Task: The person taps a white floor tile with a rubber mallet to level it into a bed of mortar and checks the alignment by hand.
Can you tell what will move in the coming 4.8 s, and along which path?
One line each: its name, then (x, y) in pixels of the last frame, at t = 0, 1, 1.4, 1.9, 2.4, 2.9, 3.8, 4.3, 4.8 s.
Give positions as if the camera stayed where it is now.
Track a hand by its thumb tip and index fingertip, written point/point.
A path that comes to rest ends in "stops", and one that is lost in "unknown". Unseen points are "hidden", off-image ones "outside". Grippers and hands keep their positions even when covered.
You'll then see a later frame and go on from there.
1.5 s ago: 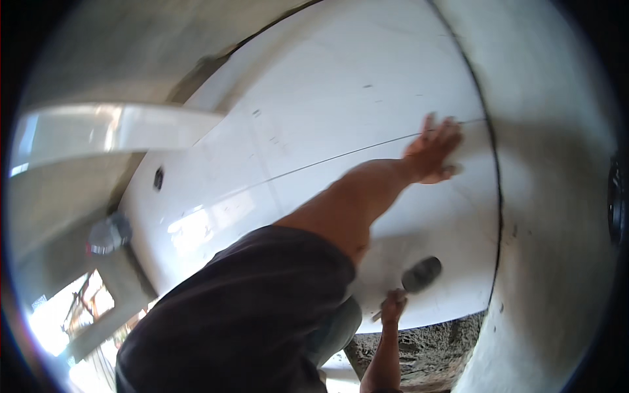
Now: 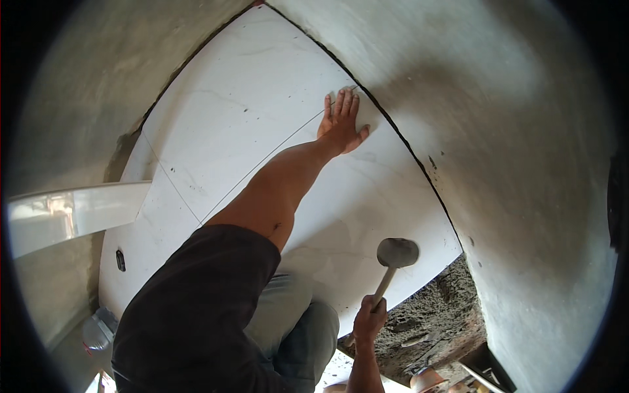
rubber mallet with wooden handle: (392, 267) (316, 251) (388, 230) (405, 244) (426, 250) (429, 260) (401, 274) (381, 270) (387, 270)
left hand: (367, 126)/(356, 94) (357, 124)/(349, 93) (354, 120)/(345, 90) (356, 119)/(347, 89) (356, 120)/(348, 90) (354, 122)/(345, 92) (288, 167)/(276, 140) (292, 172)/(276, 141) (296, 175)/(281, 145)
right hand: (368, 297)/(368, 303) (337, 267)/(342, 272) (373, 264)/(370, 271) (387, 272)/(383, 279) (405, 273)/(394, 278) (411, 283)/(399, 284) (383, 285)/(377, 292) (366, 285)/(365, 292) (374, 278)/(369, 290)

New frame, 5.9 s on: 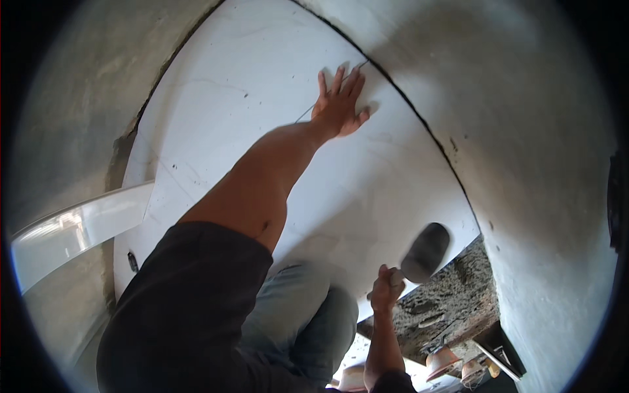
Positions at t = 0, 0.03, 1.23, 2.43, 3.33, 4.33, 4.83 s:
rubber mallet with wooden handle: (415, 263) (421, 272) (408, 248) (429, 235) (411, 240) stops
right hand: (382, 264)/(381, 275) (383, 264)/(382, 275) (383, 252)/(380, 266) (397, 259)/(393, 268) (395, 258)/(393, 270) stops

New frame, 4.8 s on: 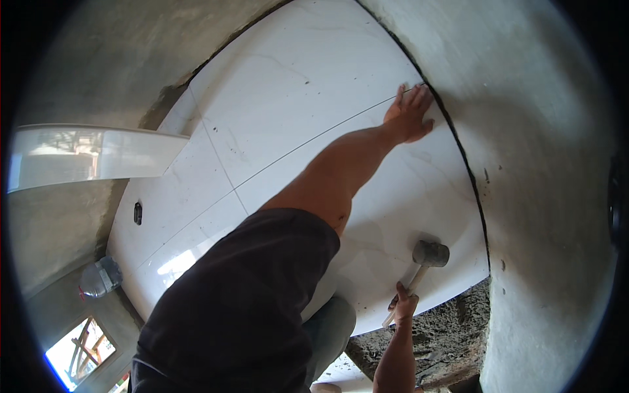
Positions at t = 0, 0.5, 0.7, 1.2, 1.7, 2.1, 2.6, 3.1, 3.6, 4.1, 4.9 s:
rubber mallet with wooden handle: (424, 267) (429, 268) (430, 269) (428, 268) (429, 267) (438, 264) (422, 280) (407, 289) (369, 290) (378, 356) (312, 319)
left hand: (432, 124)/(429, 94) (254, 212)/(233, 196) (259, 201)/(236, 188) (266, 206)/(251, 184) (290, 196)/(268, 173) (285, 185)/(271, 156) (267, 283)/(289, 280) (285, 322)/(304, 319) (303, 298)/(307, 292) (379, 287)/(400, 278) (414, 256)/(432, 237)
right hand: (400, 283)/(400, 296) (405, 282)/(405, 298) (406, 282)/(405, 298) (405, 281)/(405, 297) (405, 282)/(403, 296) (412, 277)/(407, 291) (395, 288)/(393, 291) (383, 296)/(381, 296) (341, 298)/(341, 298) (352, 355)/(352, 355) (316, 336)/(319, 331)

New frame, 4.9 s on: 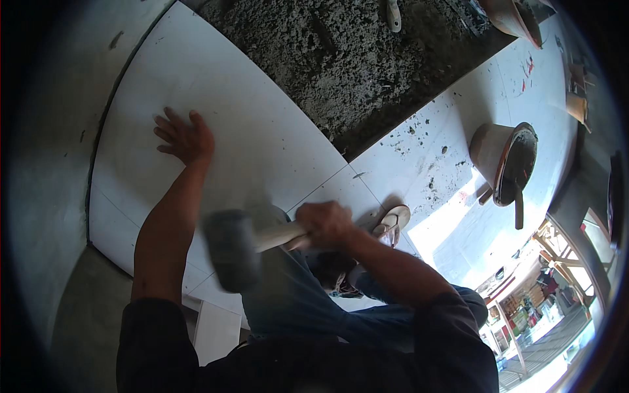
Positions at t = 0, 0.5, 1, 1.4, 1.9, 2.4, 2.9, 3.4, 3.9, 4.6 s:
rubber mallet with wooden handle: (254, 243) (219, 198) (218, 181) (262, 176) (236, 200) (230, 198) (209, 220) (222, 183) (209, 162) (171, 113)
right hand: (291, 228)/(303, 210) (284, 210)/(299, 202) (267, 218)/(282, 208) (274, 225)/(287, 208) (263, 216)/(276, 199) (264, 199)/(279, 188) (249, 212)/(264, 196) (240, 200)/(254, 191) (242, 173)/(259, 160) (221, 143)/(238, 140)

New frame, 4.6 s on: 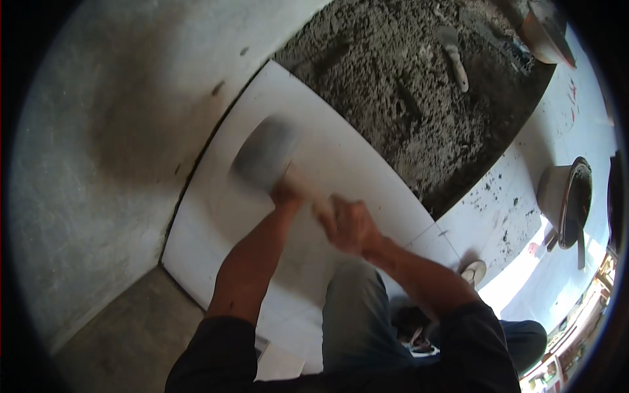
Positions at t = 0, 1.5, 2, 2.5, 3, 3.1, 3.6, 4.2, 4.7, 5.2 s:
rubber mallet with wooden handle: (283, 172) (334, 164) (300, 184) (298, 191) (308, 166) (292, 182) (285, 194) (296, 162) (364, 208) (365, 223)
left hand: (289, 180)/(270, 164) (227, 215)/(211, 225) (216, 210)/(199, 221) (205, 203)/(188, 211) (206, 204)/(188, 211) (207, 203)/(189, 210) (207, 206)/(189, 211) (202, 205)/(184, 210) (211, 217)/(198, 220) (309, 291)/(286, 292)
right hand: (330, 206)/(343, 205) (354, 181)/(368, 172) (318, 197)/(339, 192) (318, 200)/(337, 199) (326, 190)/(348, 195) (327, 189)/(348, 197) (316, 206)/(338, 205) (329, 183)/(362, 187) (390, 230)/(405, 228) (422, 253)/(434, 228)

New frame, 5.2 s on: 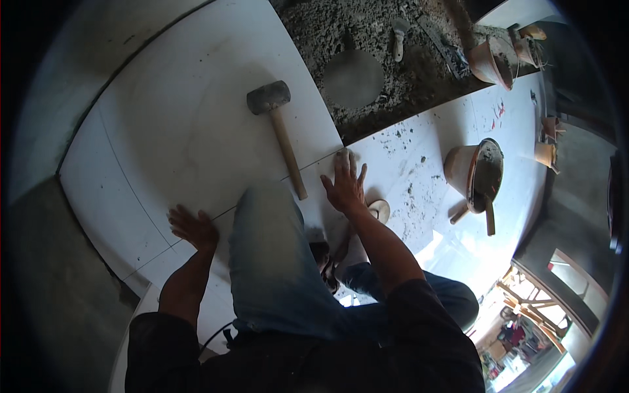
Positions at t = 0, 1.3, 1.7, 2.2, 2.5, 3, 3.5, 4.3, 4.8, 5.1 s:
rubber mallet with wooden handle: (277, 121) (277, 121) (267, 127) (271, 124) (271, 125) (274, 115) (184, 128) (222, 46) (236, 18) (235, 32)
left hand: (199, 210)/(176, 207) (194, 237)/(173, 241) (250, 236)/(234, 219) (177, 224)/(157, 221) (194, 222)/(171, 220) (175, 207)/(155, 205) (177, 211)/(158, 208) (175, 206)/(162, 222) (173, 207)/(159, 223) (180, 210)/(165, 225)
right hand: (324, 178)/(339, 154) (314, 139)/(328, 128) (290, 173)/(304, 154) (297, 170)/(310, 150) (297, 170)/(309, 153) (305, 143)/(320, 143) (234, 129)/(259, 122) (261, 75)/(278, 78) (266, 72)/(285, 66) (248, 65)/(269, 72)

